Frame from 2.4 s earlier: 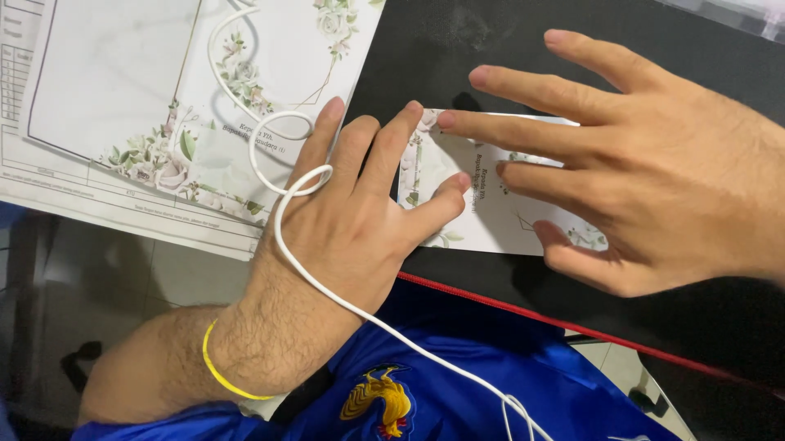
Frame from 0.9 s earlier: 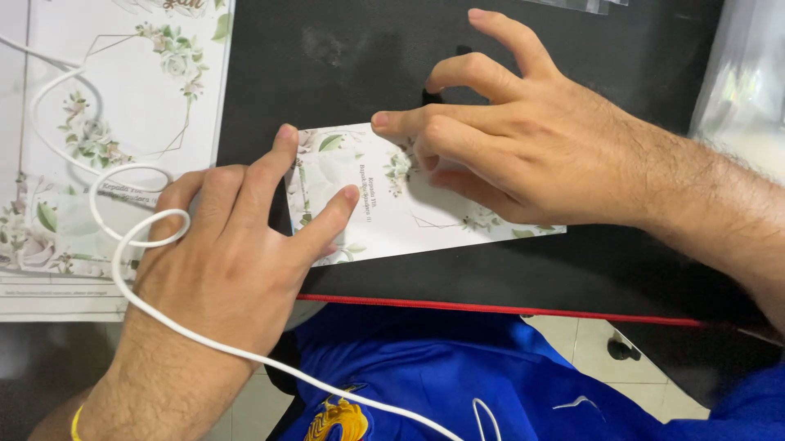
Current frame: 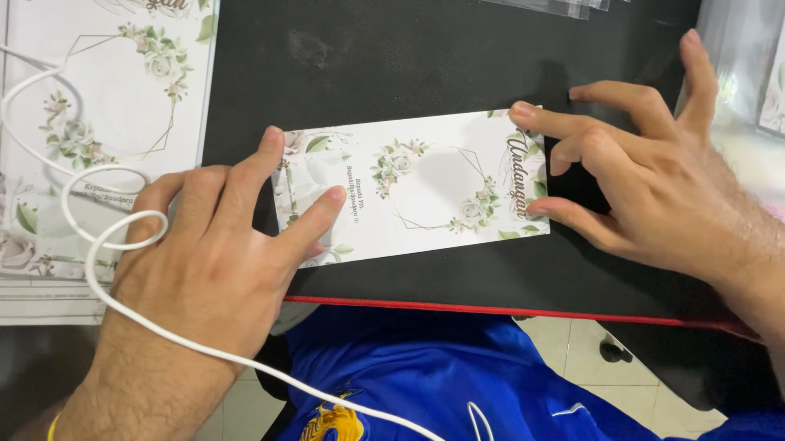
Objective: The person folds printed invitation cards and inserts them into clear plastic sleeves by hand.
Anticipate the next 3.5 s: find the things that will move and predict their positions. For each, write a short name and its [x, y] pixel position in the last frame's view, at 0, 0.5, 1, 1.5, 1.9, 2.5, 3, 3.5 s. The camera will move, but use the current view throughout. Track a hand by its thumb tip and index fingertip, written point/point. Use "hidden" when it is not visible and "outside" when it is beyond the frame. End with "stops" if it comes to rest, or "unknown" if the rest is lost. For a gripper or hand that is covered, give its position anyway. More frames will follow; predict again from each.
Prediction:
folded floral invitation card: [412, 185] [418, 190] [409, 189] [396, 189] [413, 184] [421, 181] [416, 182] [436, 176]
left hand: [304, 238]/[330, 199] [318, 245]/[340, 129] [325, 244]/[347, 122] [317, 248]/[318, 124] [314, 248]/[277, 131] [322, 249]/[257, 131] [315, 242]/[258, 133] [396, 194]/[383, 101]
right hand: [526, 204]/[576, 166] [520, 208]/[517, 120] [418, 210]/[388, 107] [415, 207]/[414, 116] [474, 191]/[549, 112] [490, 188]/[549, 112] [541, 221]/[541, 102] [558, 217]/[557, 82]

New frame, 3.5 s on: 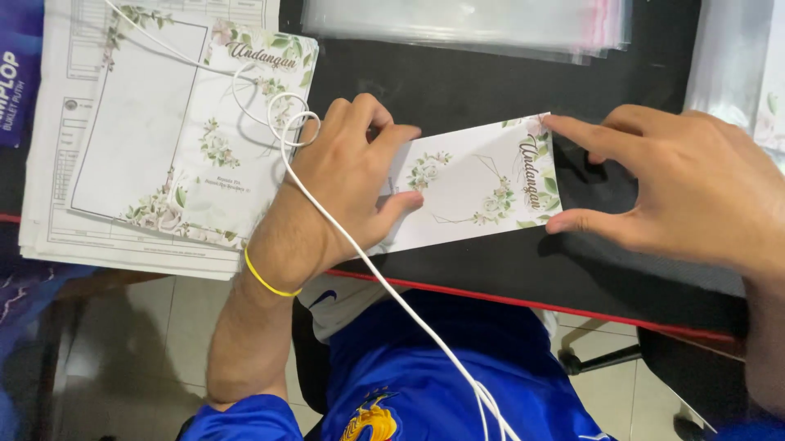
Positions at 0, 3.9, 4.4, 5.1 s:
folded floral invitation card: [451, 186] hidden [721, 149] [522, 115]
clear plastic sleeve: hidden [467, 94] [447, 152] [428, 146]
left hand: [419, 198]/[411, 128] [495, 205]/[510, 200] [484, 299]/[483, 262] [557, 195]/[531, 150]

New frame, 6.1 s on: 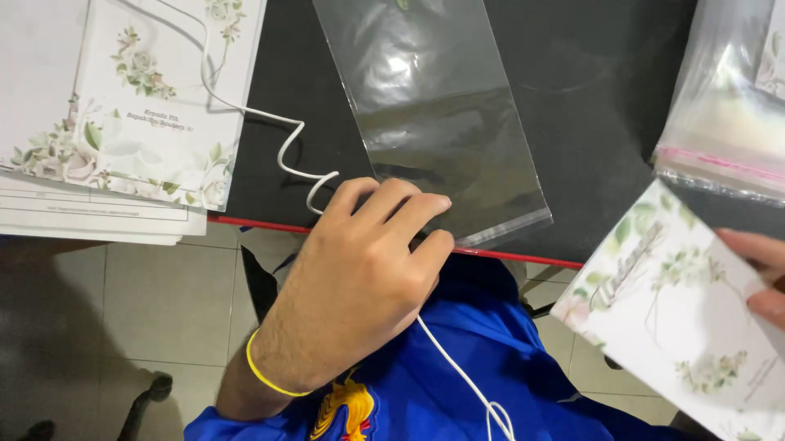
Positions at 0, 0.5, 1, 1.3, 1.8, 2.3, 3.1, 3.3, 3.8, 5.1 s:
folded floral invitation card: [687, 318] [563, 342] [566, 328] [564, 325] [576, 310] [554, 281] [586, 301] [570, 298] [587, 308] [590, 341]
clear plastic sleeve: [429, 98] [429, 99] [429, 102] [436, 103] [436, 102] [441, 103] [443, 115] [438, 114] stops
left hand: [429, 226]/[420, 254] [436, 232]/[434, 239] [431, 230]/[428, 256] [432, 236]/[440, 256] [451, 236]/[451, 253] [470, 252]/[472, 256] [468, 261]/[473, 248] [468, 264]/[469, 256] [474, 266]/[474, 254] [470, 228]/[479, 242]
right hand: [745, 296]/[724, 236] [597, 306]/[549, 258] [612, 304]/[573, 254] [612, 300]/[573, 249] [614, 291]/[589, 235] [605, 278]/[594, 267] [639, 294]/[618, 280] [618, 290]/[600, 269] [641, 295]/[628, 289] [635, 317]/[605, 310]

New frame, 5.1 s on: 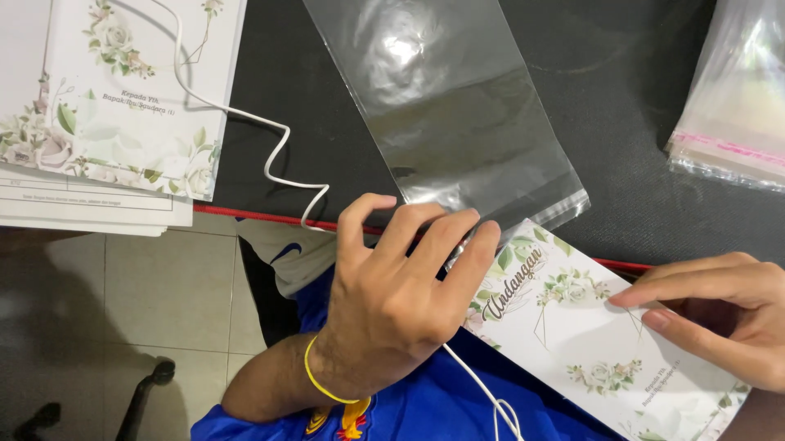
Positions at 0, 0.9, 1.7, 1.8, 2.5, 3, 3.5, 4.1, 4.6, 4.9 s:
folded floral invitation card: [599, 337] [603, 314] [594, 291] [594, 291] [569, 270] [559, 271] [551, 247] [537, 203] [521, 163] [500, 178]
clear plastic sleeve: [442, 98] [442, 89] [437, 99] [437, 99] [445, 99] [429, 94] [436, 80] [437, 78] [450, 86] [452, 82]
left hand: [476, 219]/[486, 235] [483, 226]/[485, 238] [487, 259]/[502, 243] [488, 274]/[493, 262] [484, 275]/[487, 272] [517, 287]/[509, 276] [512, 283]/[511, 271] [519, 281]/[517, 277] [541, 292]/[536, 282] [543, 287]/[536, 285]
right hand: [647, 313]/[615, 305] [650, 284]/[617, 273] [659, 278]/[631, 269] [659, 277]/[633, 266] [635, 280]/[627, 265] [674, 358]/[650, 248] [640, 380]/[623, 336] [595, 319]/[615, 256] [623, 227]/[607, 224] [604, 245]/[568, 262]

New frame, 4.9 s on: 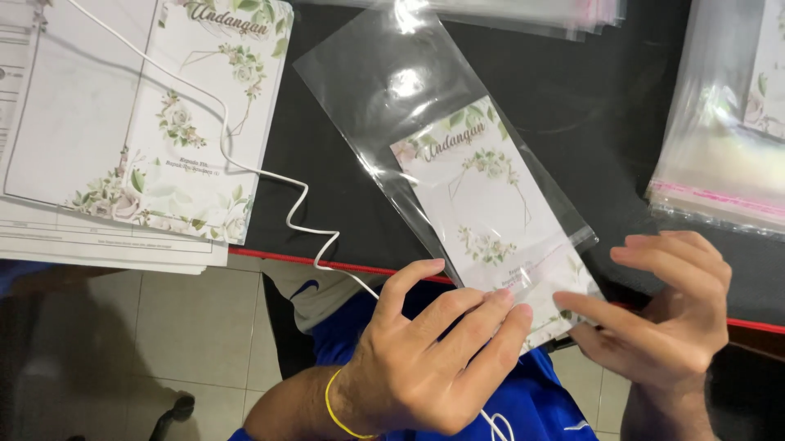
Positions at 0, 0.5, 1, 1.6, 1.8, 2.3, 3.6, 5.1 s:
folded floral invitation card: [497, 223] [487, 196] [479, 183] [473, 173] [478, 165] [476, 163] [473, 164] outside
clear plastic sleeve: [444, 153] [449, 152] [447, 146] [448, 147] [445, 144] [442, 142] [441, 146] outside
left hand: [523, 318]/[519, 317] [515, 323]/[524, 320] [522, 324]/[527, 319] [519, 319]/[523, 317] [517, 317]/[525, 317] [524, 313]/[526, 308] [513, 297]/[528, 287] unknown
right hand: [592, 283]/[561, 298] [555, 295]/[549, 292] [532, 321]/[534, 277] [515, 297]/[518, 279] [521, 288]/[527, 275] [538, 299]/[539, 267] [537, 280]/[533, 273] outside

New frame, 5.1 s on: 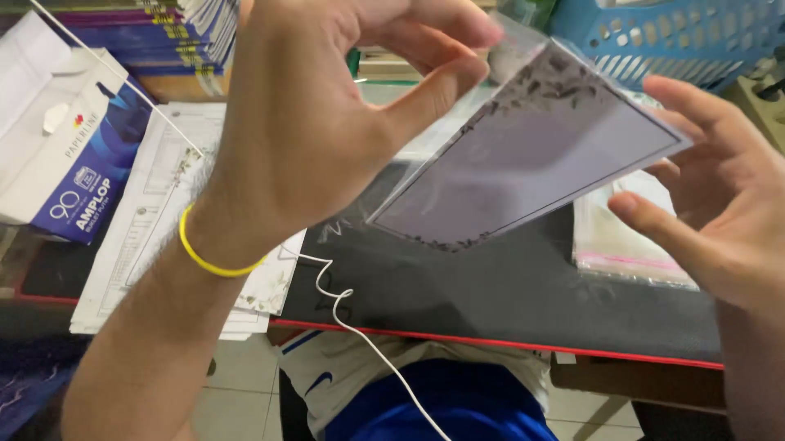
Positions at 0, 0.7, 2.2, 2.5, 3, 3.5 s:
folded floral invitation card: [530, 149] [461, 141] hidden hidden [697, 165] [671, 153]
clear plastic sleeve: [509, 147] [458, 141] hidden [697, 202] [714, 217] [669, 184]
left hand: [488, 65]/[485, 44] [448, 63]/[450, 53] unknown
right hand: [620, 197]/[649, 82] [584, 66]/[568, 13] [579, 158]/[517, 232] [589, 189]/[530, 220] [740, 183]/[689, 162] [713, 169]/[704, 152]

